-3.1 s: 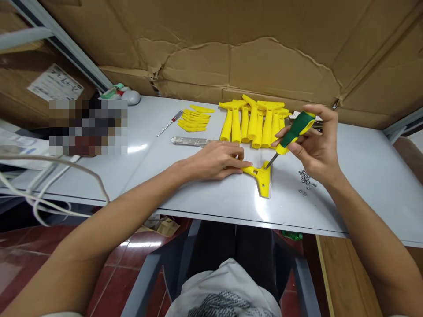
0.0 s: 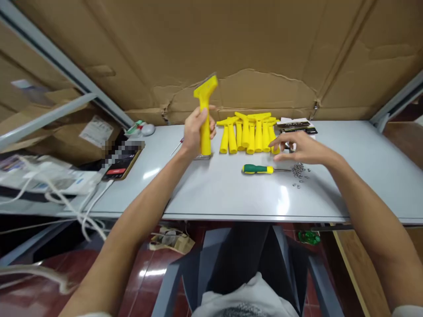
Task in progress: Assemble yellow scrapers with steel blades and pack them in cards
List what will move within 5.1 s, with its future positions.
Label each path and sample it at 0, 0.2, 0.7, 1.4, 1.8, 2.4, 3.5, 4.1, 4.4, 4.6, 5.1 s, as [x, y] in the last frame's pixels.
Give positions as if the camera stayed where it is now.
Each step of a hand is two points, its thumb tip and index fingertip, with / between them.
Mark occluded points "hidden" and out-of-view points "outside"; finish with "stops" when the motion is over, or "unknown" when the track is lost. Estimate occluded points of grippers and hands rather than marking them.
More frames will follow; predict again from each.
yellow scraper with blade: [205, 114] [208, 118] [216, 129] [214, 127] [215, 128] [220, 133] [251, 139] [255, 149] [252, 147] [253, 154] [261, 170]
black and white packaging card: [291, 148] [310, 151] [309, 149] [273, 130] [273, 136] [258, 145] [249, 143] [246, 144] [233, 134] [232, 134] [242, 152]
left hand: [212, 105]/[217, 107] [208, 113]/[217, 114] [220, 119]/[221, 122] [217, 120]/[214, 120] [221, 125]/[221, 119] [229, 134]/[230, 126] [234, 157]/[244, 122] [240, 149]/[236, 119] [229, 133]/[228, 121] [230, 133]/[225, 123] [242, 145]/[239, 137]
right hand: [275, 159]/[273, 149] [303, 151]/[303, 141] [305, 147]/[307, 140] [275, 132]/[285, 127] [276, 131]/[281, 128] [267, 138]/[270, 143] [259, 146]/[257, 139] [255, 149]/[261, 148] [257, 149]/[262, 149] [256, 153]/[258, 151] [255, 168]/[246, 156]

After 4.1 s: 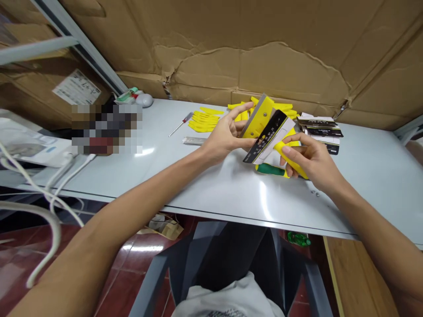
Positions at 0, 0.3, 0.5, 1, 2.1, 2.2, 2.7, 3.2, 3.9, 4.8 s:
yellow scraper with blade: [281, 147] [277, 144] [278, 153] [288, 176] [342, 139] [378, 122] [359, 147] [359, 154] hidden [358, 147]
black and white packaging card: [270, 139] [257, 125] [256, 124] [266, 149] [327, 104] [382, 84] [357, 123] [342, 130] hidden [351, 127]
yellow scraper body: [245, 113] [245, 113] [245, 113] [245, 113] [245, 113] [245, 113] [245, 113] [245, 113] [247, 123] [219, 100]
left hand: [262, 145]/[257, 106] [252, 123]/[248, 107] [251, 123]/[244, 109] [269, 140]/[259, 130] [261, 129]/[262, 122] [258, 130]/[260, 122] [255, 139]/[258, 137] [207, 99]/[211, 99] [248, 146]/[251, 126] [223, 105]/[234, 96]
right hand: [281, 148]/[284, 147] [282, 148]/[284, 149] [282, 153]/[280, 150] [278, 171]/[267, 154] [333, 128]/[334, 95] [369, 113]/[381, 85] [346, 132]/[350, 126] [339, 134]/[350, 130] [328, 124]/[325, 118] [306, 135]/[294, 129]

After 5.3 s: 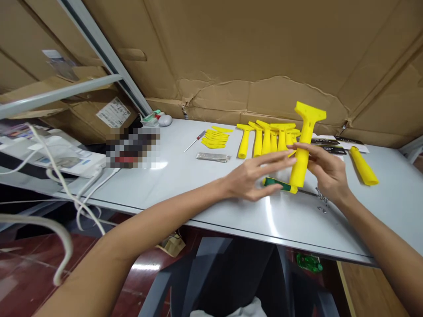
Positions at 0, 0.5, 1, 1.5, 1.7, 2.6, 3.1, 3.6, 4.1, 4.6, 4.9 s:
green and yellow screwdriver: [286, 186] [286, 186] [286, 186] [286, 183] [284, 176] [288, 168] stops
yellow scraper body: [304, 146] [311, 140] [274, 174] [247, 148] [250, 174] [250, 187] stops
steel blade: hidden hidden hidden hidden hidden [217, 158] [213, 157] [232, 150] [286, 165] [289, 166] [291, 166]
left hand: [278, 180]/[298, 159] [250, 147]/[253, 142] [274, 148]/[274, 151] [253, 119]/[254, 130] [277, 173]/[267, 167] [230, 162]/[226, 156] [225, 161]/[222, 155] [240, 142]/[237, 134] [278, 169]/[275, 159] [277, 175]/[273, 174] [280, 176]/[274, 175]
right hand: [304, 159]/[296, 142] [303, 149]/[298, 142] [272, 190]/[259, 181] [279, 187]/[271, 175] [280, 180]/[273, 174] [287, 167]/[282, 164] [288, 168]/[282, 163] [289, 166]/[283, 165] [285, 166]/[285, 160] [287, 167]/[294, 153] [287, 168]/[296, 154]

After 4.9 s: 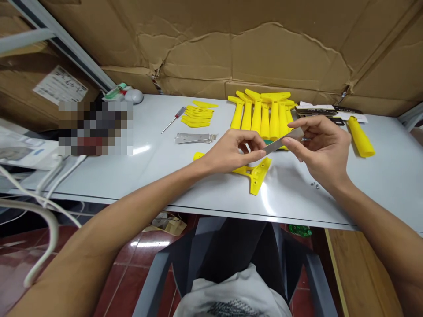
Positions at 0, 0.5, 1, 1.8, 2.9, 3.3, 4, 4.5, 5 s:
yellow scraper body: [238, 170] [238, 170] [241, 172] [248, 165] [246, 159] [246, 157] [250, 159] [243, 164] [240, 162]
steel blade: [282, 142] [275, 136] [284, 147] [280, 163] [272, 158] [276, 151] [282, 153] [275, 168] [273, 168]
left hand: [270, 155]/[264, 155] [264, 127]/[253, 131] [260, 178]/[275, 135] [260, 170]/[270, 151] [262, 161]/[269, 144] [264, 158]/[272, 139] [259, 158]/[281, 159] [259, 169]/[270, 171] [256, 169]/[269, 174]
right hand: [278, 144]/[289, 127] [278, 150]/[281, 135] [271, 153]/[280, 128] [270, 166]/[276, 125] [266, 159]/[273, 128] [268, 150]/[279, 150] [273, 143]/[285, 151] [320, 154]/[324, 155] [317, 156]/[317, 156]

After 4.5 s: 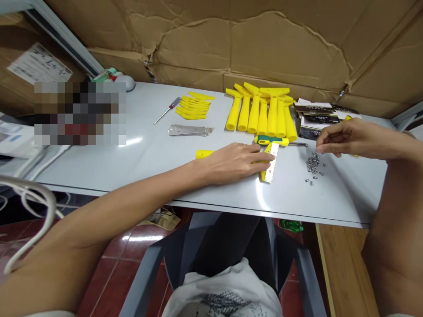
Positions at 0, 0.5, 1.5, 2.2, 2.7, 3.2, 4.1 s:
yellow scraper body: [239, 158] [237, 156] [239, 147] [236, 156] stops
steel blade: [272, 163] [269, 163] [277, 144] [271, 152] stops
left hand: [255, 163]/[266, 166] [252, 163]/[265, 169] [257, 151]/[273, 149] [204, 93]/[202, 94] [202, 92]/[206, 96] [205, 92]/[205, 99] [205, 92]/[209, 99]
right hand: [317, 150]/[320, 152] [314, 153]/[314, 153] [271, 143]/[279, 157] [263, 154]/[275, 161] stops

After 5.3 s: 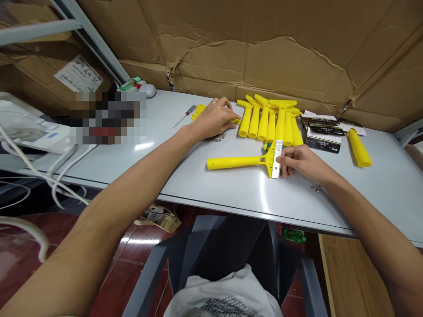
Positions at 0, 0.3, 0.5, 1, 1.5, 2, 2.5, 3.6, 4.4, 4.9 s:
yellow scraper body: [246, 161] [245, 161] [245, 161] [244, 161] [245, 161] [245, 161] [248, 160] [256, 162] stops
yellow clamp plate: [233, 121] [232, 127] [234, 126] [236, 131] [236, 129] [233, 114] [259, 131] [270, 140] [276, 159] [278, 157]
left hand: [235, 124]/[240, 121] [236, 134]/[237, 131] [235, 136]/[237, 133] [234, 134]/[242, 124] [236, 136]/[242, 122] [230, 119]/[238, 107] [256, 130]/[261, 131] [268, 143]/[266, 142] [269, 158]/[273, 162] [271, 157]/[275, 159]
right hand: [271, 161]/[280, 169] [271, 161]/[280, 169] [271, 161]/[280, 168] [271, 162]/[279, 168] [271, 161]/[278, 168] [271, 161]/[280, 167] [274, 160]/[280, 167] [270, 156]/[275, 158] [272, 162]/[272, 155] [271, 160]/[272, 154]

